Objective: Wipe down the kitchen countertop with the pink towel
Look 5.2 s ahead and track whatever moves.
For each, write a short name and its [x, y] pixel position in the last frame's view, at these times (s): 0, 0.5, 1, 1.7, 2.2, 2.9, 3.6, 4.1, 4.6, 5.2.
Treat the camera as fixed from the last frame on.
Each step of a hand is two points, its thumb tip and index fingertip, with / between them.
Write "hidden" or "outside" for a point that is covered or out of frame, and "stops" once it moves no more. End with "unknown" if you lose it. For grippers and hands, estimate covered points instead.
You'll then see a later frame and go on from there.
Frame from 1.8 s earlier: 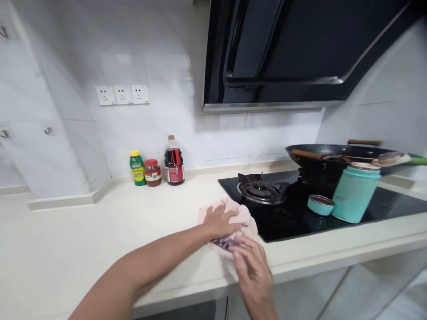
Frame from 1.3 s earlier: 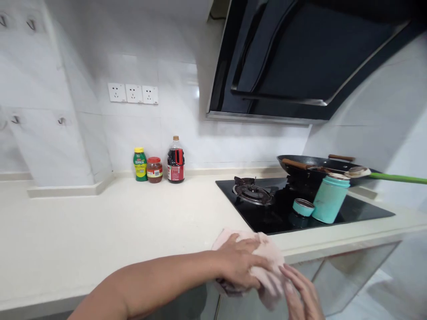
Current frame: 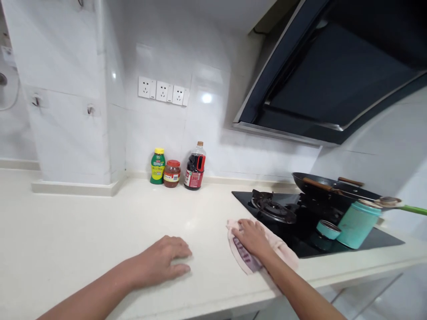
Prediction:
pink towel: [259, 246] [217, 277] [282, 277] [326, 258] [269, 274] [255, 245] [214, 208] [144, 208] [159, 235] [217, 229]
left hand: [187, 270]/[192, 257] [172, 236]/[173, 236] [170, 237]/[171, 236] [170, 238]/[171, 235] [171, 241]/[172, 241] [175, 248]/[180, 249] [179, 238]/[182, 240] [157, 212]/[163, 206] [147, 207]/[152, 203] [148, 205]/[153, 208]
right hand: [235, 229]/[238, 225] [192, 269]/[194, 245] [277, 267]/[270, 257] [311, 242]/[317, 240] [251, 259]/[254, 244] [251, 231]/[255, 223] [202, 200]/[210, 195] [130, 213]/[136, 199] [136, 239]/[136, 220] [204, 222]/[208, 214]

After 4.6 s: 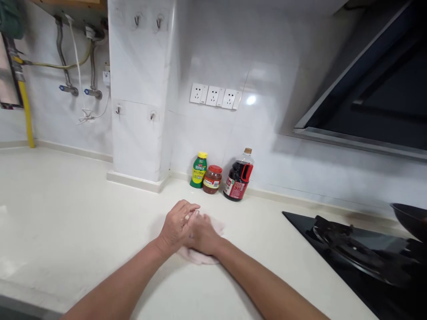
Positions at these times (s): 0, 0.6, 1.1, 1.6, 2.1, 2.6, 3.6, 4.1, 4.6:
pink towel: [200, 242] [267, 255] [190, 289] [270, 232] [331, 300] [332, 309] outside outside outside
left hand: [196, 214]/[201, 210] [197, 210]/[200, 214] [196, 213]/[196, 218] [205, 229]/[201, 236] [209, 235]/[206, 241] [211, 237]/[209, 243] [213, 244]/[210, 243] [225, 254]/[222, 254] outside/[243, 314]
right hand: [179, 240]/[179, 221] [251, 242]/[255, 233] [177, 312]/[172, 274] [261, 226]/[265, 218] [313, 286]/[309, 269] [308, 288]/[310, 272] outside outside outside

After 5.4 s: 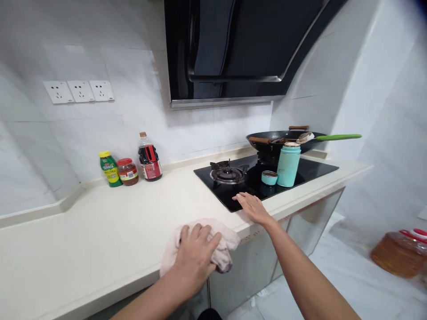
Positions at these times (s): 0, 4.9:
pink towel: [202, 246] [118, 287]
left hand: [214, 262]/[220, 235] [137, 269]/[142, 247]

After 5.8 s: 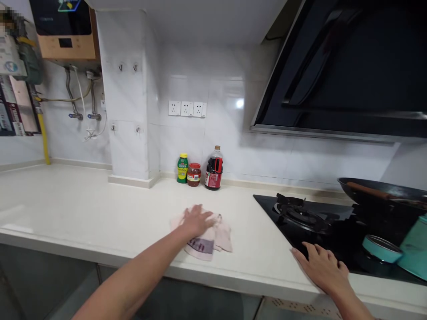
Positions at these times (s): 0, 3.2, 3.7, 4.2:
pink towel: [202, 236] [127, 207] [153, 215] [219, 214]
left hand: [216, 221]/[212, 214] [138, 201]/[137, 196] [168, 211]/[165, 203] [236, 214]/[228, 206]

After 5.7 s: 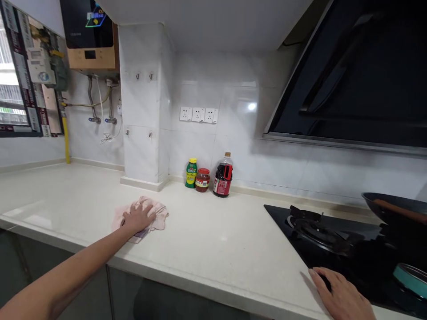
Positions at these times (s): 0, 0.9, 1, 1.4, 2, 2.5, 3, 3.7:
pink towel: [141, 219] [254, 221] [258, 224] [286, 267] [309, 305] [313, 303] outside outside
left hand: [154, 214]/[152, 207] [272, 227]/[262, 216] [277, 229]/[266, 218] [315, 285]/[307, 265] outside outside/[342, 309] outside outside
right hand: [314, 276]/[312, 272] [341, 270]/[329, 267] [342, 269]/[329, 267] [355, 275]/[338, 265] [331, 267]/[315, 265] [360, 307]/[353, 302] outside [392, 302]/[393, 309]

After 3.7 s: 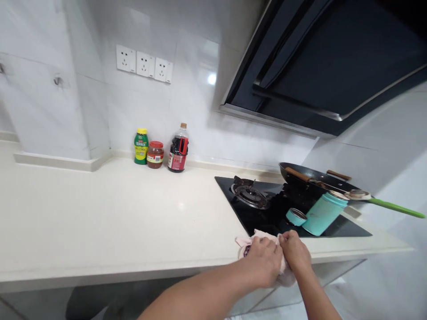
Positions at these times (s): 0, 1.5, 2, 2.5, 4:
pink towel: [267, 255] outside [37, 218] [150, 239] [50, 209]
left hand: [277, 270]/[278, 251] outside/[1, 269] [20, 212]/[30, 198] [147, 270]/[154, 243] [77, 202]/[72, 192]
right hand: [282, 236]/[282, 239] [66, 266]/[60, 252] [215, 228]/[212, 225] [210, 231]/[208, 228] [211, 232]/[210, 228]

